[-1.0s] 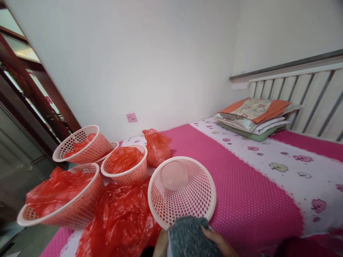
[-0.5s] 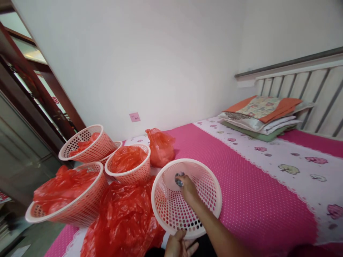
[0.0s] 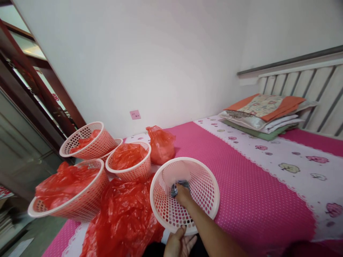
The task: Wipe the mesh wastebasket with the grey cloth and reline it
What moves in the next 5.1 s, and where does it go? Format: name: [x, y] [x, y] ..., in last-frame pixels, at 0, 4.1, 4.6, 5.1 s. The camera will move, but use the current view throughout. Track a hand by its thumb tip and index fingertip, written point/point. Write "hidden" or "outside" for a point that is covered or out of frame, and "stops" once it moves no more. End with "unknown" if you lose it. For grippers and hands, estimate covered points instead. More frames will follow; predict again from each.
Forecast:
grey cloth: [179, 188] hidden hidden [213, 232]

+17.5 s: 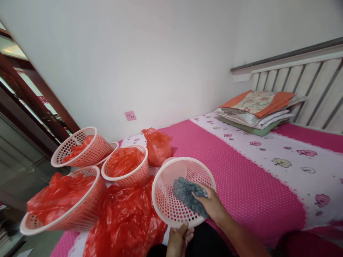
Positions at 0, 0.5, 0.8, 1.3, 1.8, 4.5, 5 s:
grey cloth: hidden [176, 185] [176, 185] [178, 189] [181, 201] [188, 220] [195, 215]

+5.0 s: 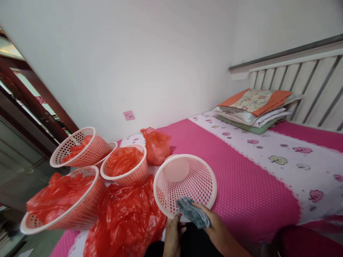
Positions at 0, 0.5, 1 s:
grey cloth: [192, 212] [189, 180] hidden
left hand: [182, 212]/[182, 214] [189, 214]/[184, 215] [190, 215]/[184, 216]
right hand: [201, 226]/[190, 205] [194, 191]/[186, 174] unknown

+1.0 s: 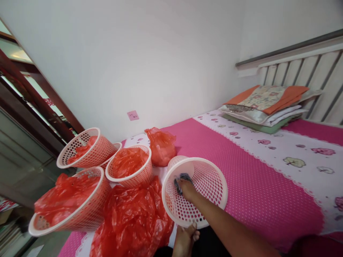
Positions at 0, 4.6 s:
left hand: [199, 220]/[192, 221] [191, 219]/[187, 214]

